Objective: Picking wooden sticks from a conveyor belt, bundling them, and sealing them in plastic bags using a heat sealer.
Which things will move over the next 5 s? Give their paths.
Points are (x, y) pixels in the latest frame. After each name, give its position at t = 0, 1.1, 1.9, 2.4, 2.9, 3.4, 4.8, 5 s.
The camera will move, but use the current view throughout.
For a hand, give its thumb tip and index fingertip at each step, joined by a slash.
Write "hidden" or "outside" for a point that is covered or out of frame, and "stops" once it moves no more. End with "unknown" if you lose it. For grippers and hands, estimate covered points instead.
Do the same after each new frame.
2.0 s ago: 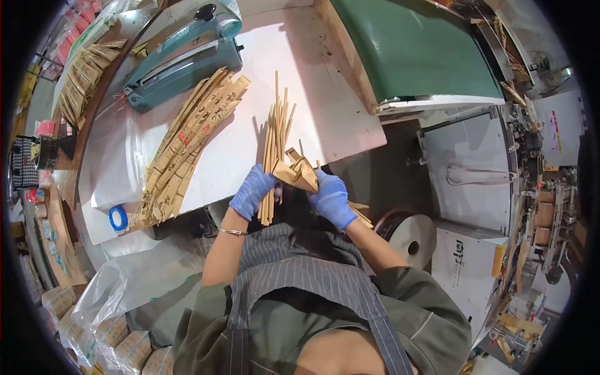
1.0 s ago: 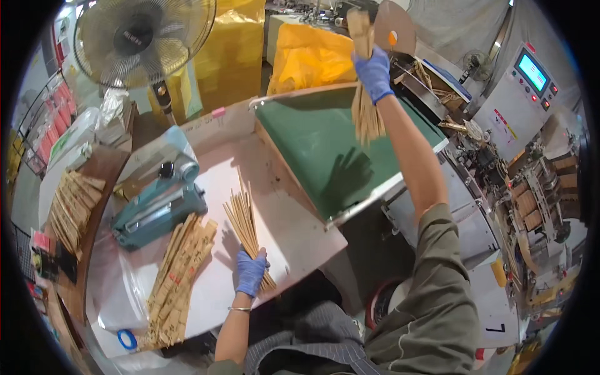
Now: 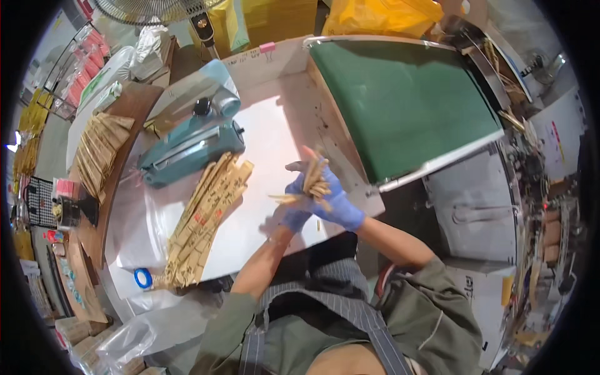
large bundle of wooden sticks: (314, 178) (337, 168) stops
stack of printed brown paper sleeves: (204, 217) (253, 105) (206, 115) (220, 118) (229, 110) (243, 120) (401, 97) (409, 94)
handful of wooden sticks: hidden hidden hidden hidden hidden hidden (306, 186) (299, 196)
left hand: (326, 190)/(317, 172) (258, 157)/(238, 123) (235, 168)/(207, 121) (249, 174)/(224, 119) (266, 177)/(251, 131) (267, 181)/(259, 137) (353, 148)/(352, 130) (328, 198)/(320, 195)
right hand: (297, 197)/(306, 151) (211, 163)/(219, 128) (171, 151)/(174, 114) (187, 162)/(182, 126) (201, 160)/(192, 122) (210, 158)/(200, 114) (447, 37)/(445, 48) (444, 52)/(439, 52)

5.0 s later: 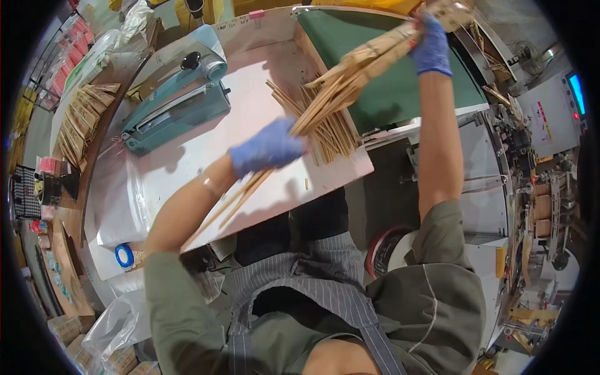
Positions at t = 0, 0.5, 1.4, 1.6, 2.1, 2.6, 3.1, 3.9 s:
stack of printed brown paper sleeves: (394, 45) (418, 31) (182, 62) (205, 59) (210, 51) (194, 59) outside (256, 3)
handful of wooden sticks: (286, 145) (299, 157) hidden hidden hidden hidden hidden hidden
single brown paper sleeve with sticks: hidden hidden hidden hidden hidden hidden (204, 112) (166, 160)
left hand: (316, 145)/(308, 145) (300, 154)/(299, 154) (212, 118)/(188, 85) (227, 117)/(208, 64) (214, 124)/(191, 66) (253, 151)/(230, 119) (196, 161)/(194, 162) (186, 183)/(189, 188)
right hand: (426, 14)/(422, 15) outside (169, 107)/(167, 76) (201, 65)/(192, 46) (197, 54)/(200, 31) (175, 40)/(176, 32) outside outside

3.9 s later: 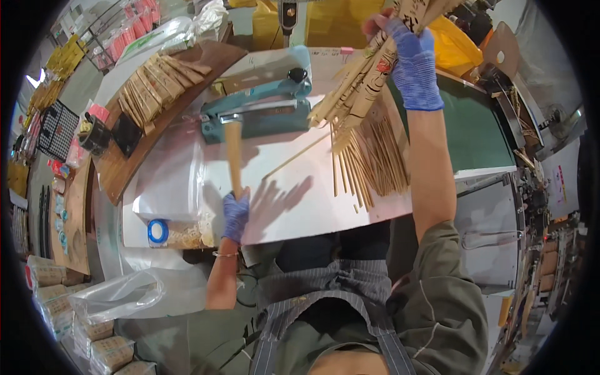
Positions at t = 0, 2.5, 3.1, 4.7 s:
large bundle of wooden sticks: (373, 159) (373, 159) (370, 152) (343, 166)
stack of printed brown paper sleeves: (384, 56) (435, 23) hidden hidden
left hand: (250, 185)/(250, 190) (251, 185)/(249, 171) (347, 142)/(353, 126) (334, 174)/(329, 169)
right hand: (379, 21)/(380, 19) (433, 25)/(443, 22) (381, 149)/(399, 145) (359, 145)/(356, 154)

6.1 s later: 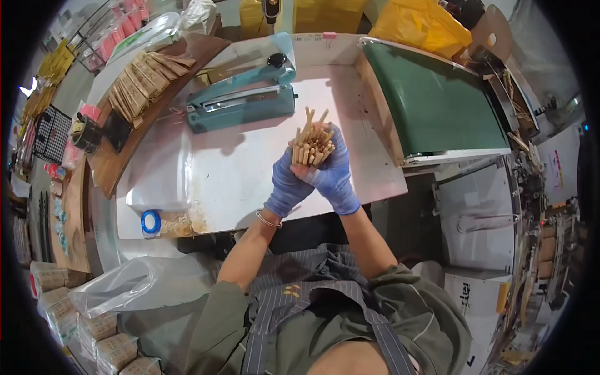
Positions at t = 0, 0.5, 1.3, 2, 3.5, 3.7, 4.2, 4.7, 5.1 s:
large bundle of wooden sticks: (312, 150) (312, 166) (301, 166) (323, 165) (321, 160) stops
small bunch of wooden sticks: hidden hidden hidden hidden (299, 198) (300, 198) (310, 191) (319, 181) (326, 188)
left hand: (320, 165)/(311, 140) (323, 193)/(319, 177) (254, 168)/(240, 153) (258, 186)/(257, 176) (271, 183)/(266, 184) (273, 182)/(264, 186) (276, 194)/(275, 197) (260, 190)/(254, 193) (265, 176)/(260, 175)
right hand: (292, 166)/(312, 127) (298, 174)/(300, 151) (327, 139)/(341, 120) (297, 168)/(290, 147) (307, 206)/(305, 202) (307, 206)/(304, 201) (305, 194)/(304, 204) (312, 197)/(309, 198) (325, 189)/(321, 198)

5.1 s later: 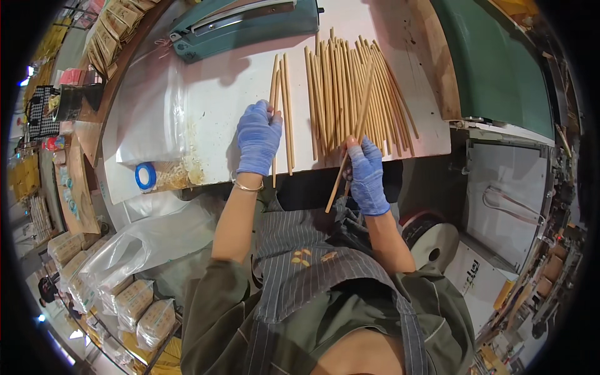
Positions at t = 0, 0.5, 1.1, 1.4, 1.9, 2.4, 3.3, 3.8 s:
small bunch of wooden sticks: (356, 136) (365, 141) (387, 143) (351, 150) (376, 145) (383, 133) (365, 136) (380, 137)
left hand: (276, 111)/(270, 110) (280, 104)/(271, 108) (277, 112)/(288, 101) (314, 134)/(314, 129) (320, 124)/(310, 125) (324, 112)/(321, 102) (352, 118)/(345, 125) (319, 87)/(316, 87)
right hand: (355, 137)/(348, 148) (364, 143)/(358, 157) (379, 148)/(373, 157) (337, 163)/(333, 162) (360, 154)/(354, 152) (368, 140)/(363, 141) (347, 145)/(347, 150) (367, 144)/(363, 152)

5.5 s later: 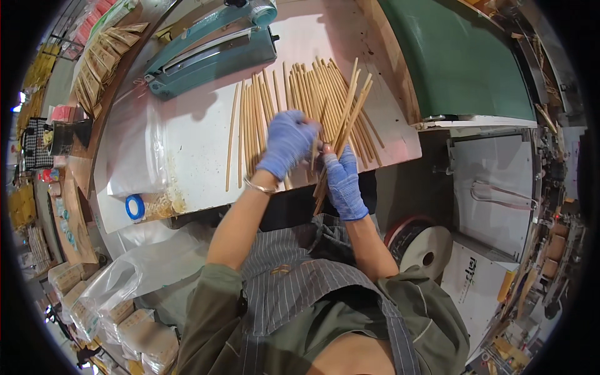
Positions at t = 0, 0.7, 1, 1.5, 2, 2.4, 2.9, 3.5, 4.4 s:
large bundle of wooden sticks: (305, 105) (286, 126) (284, 125) (272, 128) stops
small bunch of wooden sticks: (342, 136) (353, 135) (350, 133) (334, 132) (362, 130) (364, 130) (373, 133) (380, 131) (383, 138)
left hand: (314, 122)/(307, 128) (286, 105)/(280, 106) (285, 99)/(276, 100) (311, 104)/(305, 112) (316, 101)/(302, 105) (341, 108)/(336, 114) (333, 101)/(322, 99) (350, 98)/(341, 101) (348, 94)/(342, 94)
right hand: (328, 145)/(324, 138) (345, 145)/(338, 151) (340, 142)/(336, 147) (322, 138)/(322, 145) (350, 137)/(343, 141) (346, 136)/(346, 136) (357, 141)/(360, 141) (366, 138)/(369, 137) (367, 151)/(368, 152)

